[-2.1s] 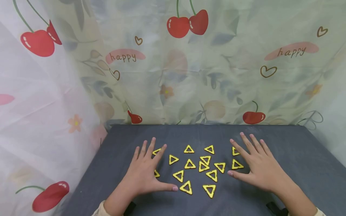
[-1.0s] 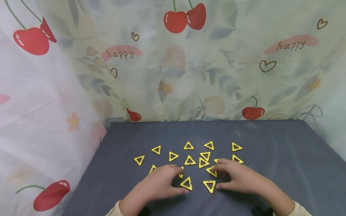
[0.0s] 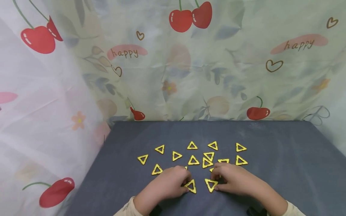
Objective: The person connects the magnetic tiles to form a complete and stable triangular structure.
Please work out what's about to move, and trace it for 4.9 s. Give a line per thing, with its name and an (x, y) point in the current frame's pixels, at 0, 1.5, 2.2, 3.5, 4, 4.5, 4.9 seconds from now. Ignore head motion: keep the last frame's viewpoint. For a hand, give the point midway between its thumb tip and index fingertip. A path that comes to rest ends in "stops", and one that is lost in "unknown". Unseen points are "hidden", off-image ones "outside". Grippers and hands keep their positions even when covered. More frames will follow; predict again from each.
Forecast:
yellow and red triangular magnetic tile: (211, 185) (198, 185) stops
yellow and red triangular magnetic tile: (184, 171) (184, 171) (183, 173) (187, 178) (187, 179) (187, 180) (189, 182)
left hand: (187, 187) (186, 179) (182, 171) (186, 177) (184, 177) (187, 178) (190, 178)
right hand: (211, 183) (198, 182) stops

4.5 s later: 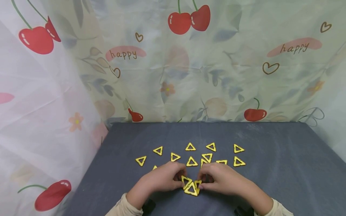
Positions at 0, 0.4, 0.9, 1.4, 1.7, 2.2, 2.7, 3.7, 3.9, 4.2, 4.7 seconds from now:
yellow and red triangular magnetic tile: (186, 181) (187, 183) (189, 184) (190, 184) (189, 185) (191, 184) (197, 179) stops
yellow and red triangular magnetic tile: (155, 169) (155, 169) (155, 169) (155, 169) (155, 169) (155, 169) (156, 172) (164, 173) (166, 174) (171, 177) (177, 181)
left hand: (186, 179) (188, 180) (190, 182) (189, 183) (185, 178) (172, 164) (159, 167) (164, 171) (166, 172) (171, 174) (177, 178)

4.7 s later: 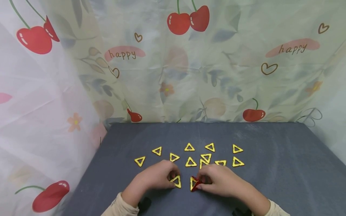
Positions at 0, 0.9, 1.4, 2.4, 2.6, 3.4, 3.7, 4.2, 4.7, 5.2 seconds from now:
yellow and red triangular magnetic tile: (176, 181) (181, 181) (183, 182) (189, 181) stops
left hand: (176, 179) (178, 180) (177, 181) (191, 181) (191, 181) (191, 182) (191, 182) (191, 182) (187, 185) (188, 186)

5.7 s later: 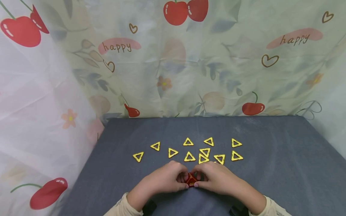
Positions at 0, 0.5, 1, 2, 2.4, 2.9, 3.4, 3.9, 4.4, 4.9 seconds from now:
yellow and red triangular magnetic tile: (203, 159) (203, 159) (203, 159) (203, 159) (203, 160) (204, 166) (204, 169) stops
left hand: (186, 183) (186, 182) (186, 180) (199, 156) (202, 159) (200, 165) (200, 167) (200, 167) (200, 166) (192, 156)
right hand: (191, 178) (191, 180) (203, 163) (212, 166) (215, 167) (215, 171) (213, 170) (212, 168) (207, 165) (207, 165)

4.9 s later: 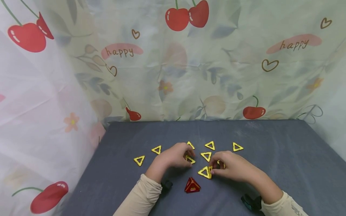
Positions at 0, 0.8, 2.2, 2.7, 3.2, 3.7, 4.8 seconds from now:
yellow and red triangular magnetic tile: (190, 160) (190, 160) (203, 169) stops
left hand: (193, 160) (189, 160) (201, 168) (202, 168) (201, 170) (201, 170) (184, 149)

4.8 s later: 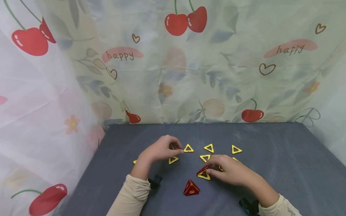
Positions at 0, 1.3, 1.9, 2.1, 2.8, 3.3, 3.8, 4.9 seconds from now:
yellow and red triangular magnetic tile: (208, 173) (207, 176) (205, 178) stops
yellow and red triangular magnetic tile: (173, 160) (174, 160) (182, 163) (185, 164) (196, 171) (200, 174) stops
left hand: (183, 151) (173, 158) (181, 161) (184, 162) (196, 170) (198, 172) (199, 173) (198, 171)
right hand: (203, 168) (204, 172) (205, 173) (205, 173) (204, 173) (204, 173) (203, 173) (215, 164)

